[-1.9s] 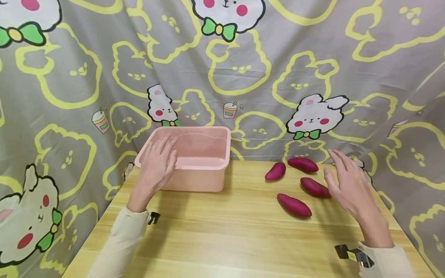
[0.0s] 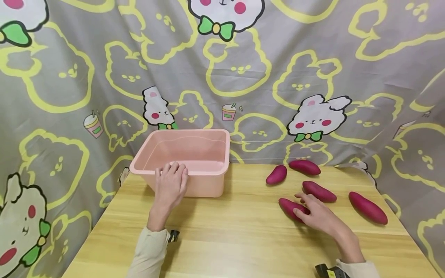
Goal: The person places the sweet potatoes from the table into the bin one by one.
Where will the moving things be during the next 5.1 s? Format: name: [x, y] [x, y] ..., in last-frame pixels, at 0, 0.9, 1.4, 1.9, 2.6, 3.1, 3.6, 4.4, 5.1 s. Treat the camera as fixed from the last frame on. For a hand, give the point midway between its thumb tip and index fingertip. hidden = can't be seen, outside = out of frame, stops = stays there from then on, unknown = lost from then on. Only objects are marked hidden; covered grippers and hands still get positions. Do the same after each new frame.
purple sweet potato: [293, 210] [293, 208] [292, 205] [289, 198] [281, 187] [273, 178] [265, 170] [256, 164] [246, 160]
right hand: [295, 205] [292, 209] [292, 206] [288, 199] [281, 188] [273, 179] [265, 171] [254, 165] [246, 160]

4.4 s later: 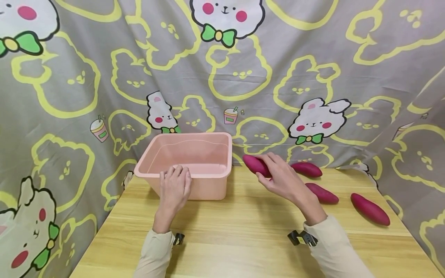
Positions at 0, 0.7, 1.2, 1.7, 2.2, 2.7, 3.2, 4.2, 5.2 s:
purple sweet potato: [258, 166] [249, 162] [238, 159] [228, 157] [218, 156] [211, 158] [208, 162] hidden [201, 173]
right hand: [256, 167] [248, 162] [239, 159] [228, 157] [217, 157] [210, 158] [208, 162] [210, 168] [229, 170]

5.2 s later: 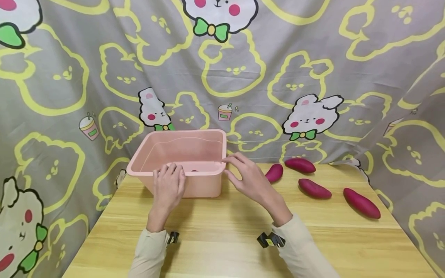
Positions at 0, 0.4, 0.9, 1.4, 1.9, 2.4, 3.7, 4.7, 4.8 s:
right hand: [223, 168] [232, 173] [247, 178] [258, 179] [263, 178] [271, 177] [293, 173] [307, 178] [307, 179]

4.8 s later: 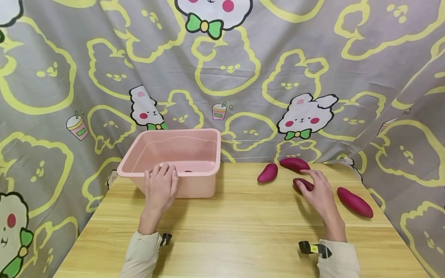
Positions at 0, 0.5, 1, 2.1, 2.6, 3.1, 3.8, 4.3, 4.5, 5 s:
purple sweet potato: [306, 187] [306, 187] [305, 187] [305, 187] [306, 185] [307, 181] [307, 178] [305, 176] [304, 175] [300, 173]

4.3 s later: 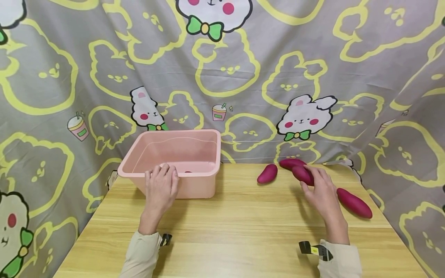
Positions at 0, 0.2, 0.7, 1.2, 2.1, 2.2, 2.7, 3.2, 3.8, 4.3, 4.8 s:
purple sweet potato: [305, 176] [303, 175] [300, 173] [296, 172] [290, 172] [289, 172] [282, 173] [272, 174] [268, 175] [262, 174] [252, 171]
right hand: [306, 175] [305, 175] [301, 173] [297, 173] [290, 173] [289, 173] [281, 174] [271, 176] [267, 176] [261, 176] [251, 171]

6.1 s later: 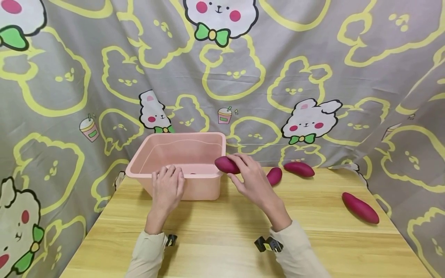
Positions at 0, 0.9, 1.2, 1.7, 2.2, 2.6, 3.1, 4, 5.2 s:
purple sweet potato: [228, 165] [208, 163] [203, 163] [199, 164] [198, 164] [198, 165] [197, 173] stops
right hand: [228, 167] [207, 164] [202, 165] [198, 166] [197, 166] [197, 166] [197, 167] [212, 170] [249, 180]

